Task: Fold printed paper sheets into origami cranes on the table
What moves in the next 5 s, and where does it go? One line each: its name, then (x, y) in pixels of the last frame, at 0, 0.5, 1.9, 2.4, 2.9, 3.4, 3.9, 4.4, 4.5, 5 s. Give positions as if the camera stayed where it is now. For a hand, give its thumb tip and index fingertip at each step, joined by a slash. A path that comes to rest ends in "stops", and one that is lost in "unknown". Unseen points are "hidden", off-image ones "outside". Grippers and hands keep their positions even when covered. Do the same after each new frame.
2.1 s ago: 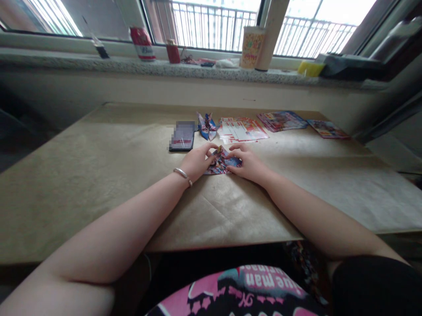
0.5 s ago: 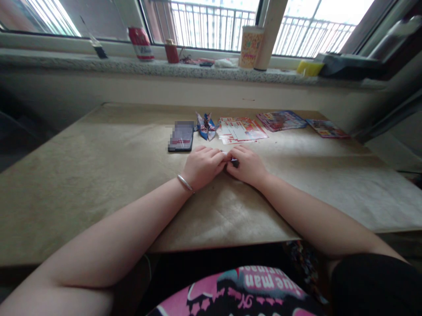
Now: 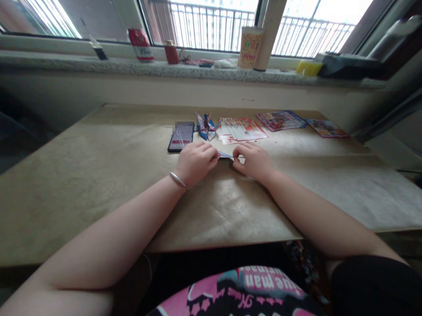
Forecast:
colorful printed origami paper: (225, 156) (221, 153) (226, 158) (230, 156) (237, 154) (224, 167) (229, 165) (227, 160) stops
left hand: (217, 157)/(214, 159) (211, 154)/(210, 157) (221, 163)/(219, 164) (216, 161)/(215, 162) (212, 161)/(211, 162) (219, 165)/(222, 158) (219, 169)/(222, 159) (218, 166)/(220, 159) (219, 165)/(220, 159) (215, 161)/(215, 157)
right hand: (237, 159)/(234, 160) (247, 155)/(245, 155) (231, 162)/(230, 164) (243, 160)/(241, 161) (251, 159)/(249, 161) (235, 168)/(233, 170) (237, 162)/(235, 161) (231, 177)/(229, 157) (231, 174)/(230, 159) (234, 164)/(235, 157)

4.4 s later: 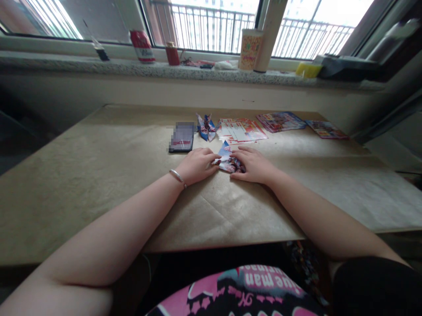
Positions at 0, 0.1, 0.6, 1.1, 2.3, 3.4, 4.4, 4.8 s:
colorful printed origami paper: (228, 161) (227, 160) (227, 159) (229, 155) (230, 152) (229, 153) (237, 156) (239, 155)
left hand: (219, 166)/(221, 160) (219, 165)/(220, 159) (215, 161)/(216, 157) (220, 170)/(225, 167) (221, 170)/(226, 163) (221, 166)/(222, 163) (220, 173)/(227, 165) (223, 175)/(227, 164)
right hand: (231, 177)/(229, 157) (232, 174)/(231, 160) (235, 165)/(235, 157) (241, 158)/(241, 157) (242, 159)/(235, 156) (239, 171)/(230, 165) (246, 167)/(250, 169) (248, 158)/(252, 165)

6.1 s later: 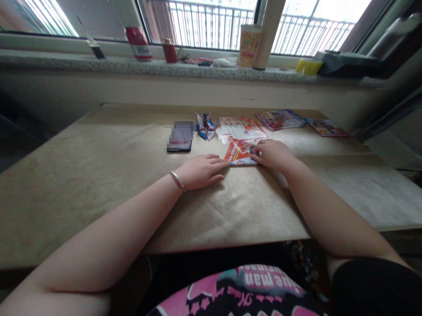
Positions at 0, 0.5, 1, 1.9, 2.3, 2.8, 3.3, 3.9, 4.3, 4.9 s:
left hand: (224, 177)/(229, 163) (223, 178)/(229, 167) (224, 174)/(229, 165) (218, 174)/(225, 168) (217, 173)/(222, 169) (218, 171)/(221, 169) (221, 173)/(223, 171) (219, 173)/(227, 169) stops
right hand: (251, 157)/(255, 156) (236, 163)/(240, 163) (237, 160)/(239, 161) (233, 163)/(237, 165) (233, 164)/(237, 165) (234, 163)/(238, 164) (231, 162)/(235, 162) (231, 165)/(236, 165) (234, 163)/(238, 164) (233, 160)/(236, 159)

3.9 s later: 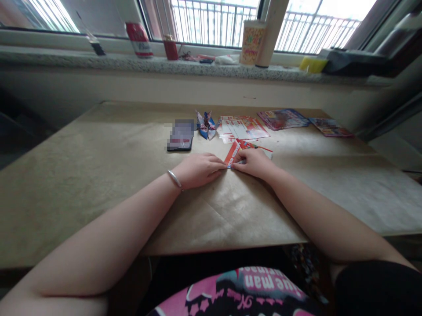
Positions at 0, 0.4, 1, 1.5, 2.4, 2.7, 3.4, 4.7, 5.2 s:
colorful printed origami paper: (235, 154) (236, 155) (234, 151) (231, 152) (226, 150) stops
left hand: (220, 173)/(228, 169) (220, 175)/(226, 171) (224, 176)/(229, 171) (226, 180)/(225, 173) (227, 180)/(231, 168) (226, 179)/(232, 167) (227, 178)/(232, 167) (227, 177)/(227, 172) (225, 174)/(223, 176)

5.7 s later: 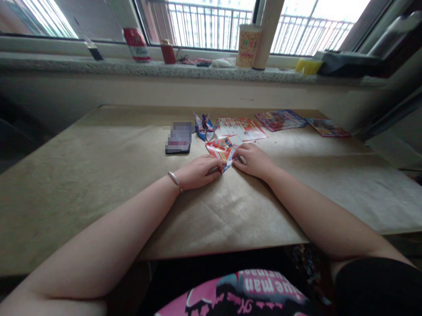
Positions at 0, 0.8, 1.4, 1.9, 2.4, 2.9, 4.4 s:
colorful printed origami paper: (223, 153) (223, 153) (225, 152) (229, 152) (226, 152) (224, 154) (232, 158)
left hand: (220, 174)/(224, 173) (220, 164)/(218, 166) (215, 160)/(213, 162) (212, 161)/(211, 162) (211, 162)/(211, 163) (217, 167)/(216, 168) (216, 164)/(217, 163)
right hand: (233, 162)/(233, 160) (227, 163)/(226, 165) (238, 158)/(236, 159) (249, 155)/(249, 155) (238, 160)/(238, 157) (228, 165)/(228, 167) (241, 166)/(240, 169)

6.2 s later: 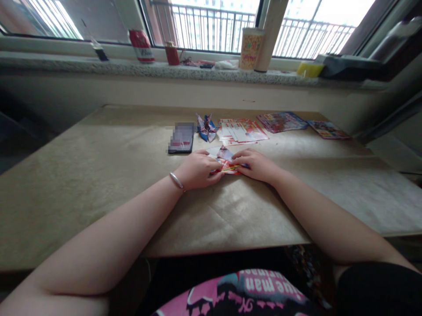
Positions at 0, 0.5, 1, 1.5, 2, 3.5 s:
left hand: (223, 173)/(219, 174) (220, 162)/(215, 169) (217, 164)/(217, 166) (216, 164)/(214, 165) (218, 165)/(217, 162) (222, 166)/(225, 162)
right hand: (236, 169)/(229, 166) (236, 173)/(234, 173) (234, 167)/(233, 168) (232, 172)/(228, 171) (233, 166)/(231, 166) (243, 163)/(240, 163)

